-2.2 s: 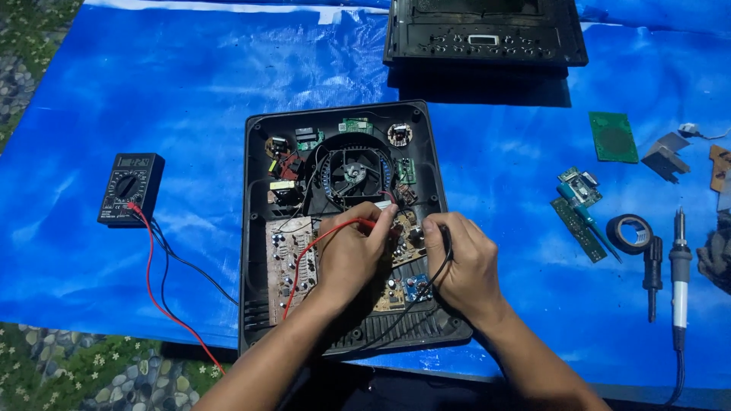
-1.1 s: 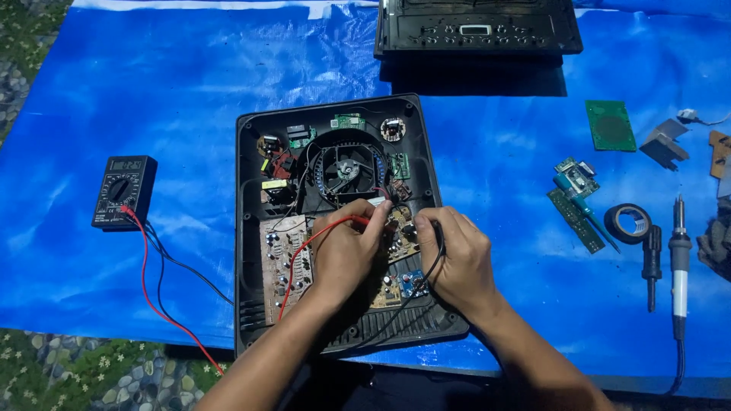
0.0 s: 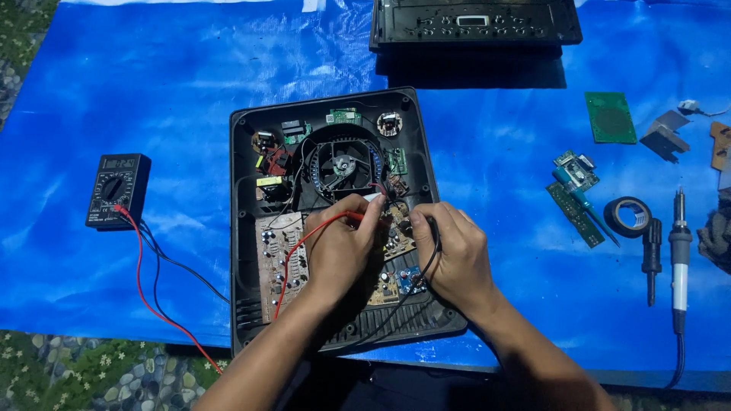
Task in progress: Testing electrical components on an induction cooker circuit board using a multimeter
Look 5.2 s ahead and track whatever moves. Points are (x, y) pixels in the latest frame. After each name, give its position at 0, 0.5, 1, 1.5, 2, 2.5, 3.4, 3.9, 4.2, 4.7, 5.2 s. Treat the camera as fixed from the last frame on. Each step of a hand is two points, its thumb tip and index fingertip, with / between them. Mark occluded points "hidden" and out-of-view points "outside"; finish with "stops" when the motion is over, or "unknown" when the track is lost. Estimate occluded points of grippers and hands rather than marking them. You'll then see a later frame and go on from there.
red multimeter probe: (356, 217) (356, 216) (361, 219) (362, 217) (361, 206) (362, 207) (361, 206) (366, 209) (365, 209) (363, 210) (354, 232)
left hand: (381, 201)/(377, 219) (381, 200)/(378, 220) (385, 201)/(382, 222) (383, 201)/(381, 224) (382, 190)/(372, 222) (386, 190)/(381, 224) (382, 187)/(380, 221) (386, 191)/(382, 223) (384, 191)/(381, 223) (383, 191)/(382, 223) (380, 215)/(372, 248)

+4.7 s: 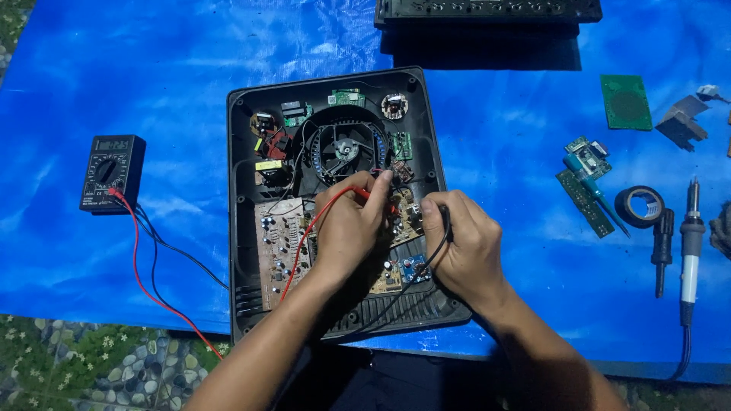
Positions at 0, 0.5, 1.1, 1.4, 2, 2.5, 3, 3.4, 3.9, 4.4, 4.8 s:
red multimeter probe: (365, 194) (356, 218) (358, 220) (357, 219) (354, 217) (369, 214) stops
left hand: (387, 174)/(385, 208) (383, 200)/(374, 234) (380, 202)/(373, 235) (382, 203)/(373, 236) (379, 198)/(375, 232) (390, 193)/(389, 226) stops

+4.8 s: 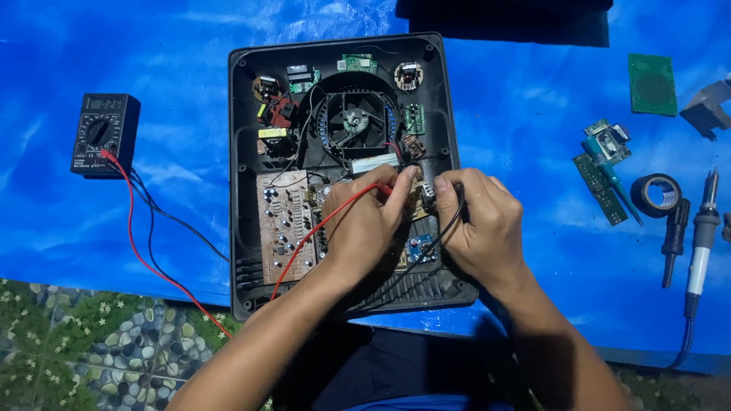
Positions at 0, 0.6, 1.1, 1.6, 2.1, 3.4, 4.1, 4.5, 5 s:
red multimeter probe: (385, 190) (388, 191) (385, 190) (386, 187) (385, 179) (346, 172) (367, 180) (372, 178) (373, 178)
left hand: (406, 170)/(401, 203) (409, 173)/(404, 205) (406, 171)/(402, 205) (405, 170)/(401, 200) (409, 163)/(401, 194) (370, 150)/(369, 187) (390, 158)/(384, 191) (395, 157)/(388, 188) (396, 157)/(388, 190)
right hand: (443, 176)/(435, 191) (442, 177)/(436, 193) (450, 176)/(440, 192) (453, 176)/(443, 191) (459, 175)/(450, 190) (449, 169)/(438, 181) (439, 177)/(433, 190) stops

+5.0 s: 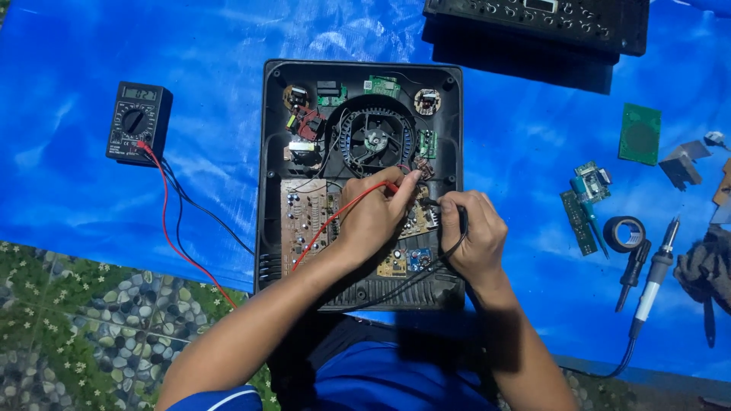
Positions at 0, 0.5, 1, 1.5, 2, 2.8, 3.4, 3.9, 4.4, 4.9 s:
red multimeter probe: (393, 187) (393, 187) (393, 187) (392, 187) (395, 188) (395, 189) (399, 189) (396, 188) (350, 209) (347, 214)
black multimeter probe: (437, 203) (438, 204) (436, 206) (435, 206) (435, 204) (434, 205) (436, 204) (436, 205) (431, 209) (419, 214)
left hand: (416, 174)/(404, 198) (417, 173)/(404, 200) (417, 172)/(406, 200) (416, 173)/(406, 200) (417, 170)/(411, 197) (419, 173)/(410, 200) (423, 176)/(411, 200) (421, 173)/(413, 196) (370, 185)/(370, 213) (364, 189)/(366, 215)
right hand: (448, 196)/(441, 204) (447, 197)/(441, 206) (443, 200)/(438, 207) (442, 200)/(437, 207) (441, 200)/(436, 206) (441, 200)/(435, 205) (441, 200)/(438, 206) (444, 201)/(439, 207) (442, 208)/(437, 211) (438, 214)/(430, 217)

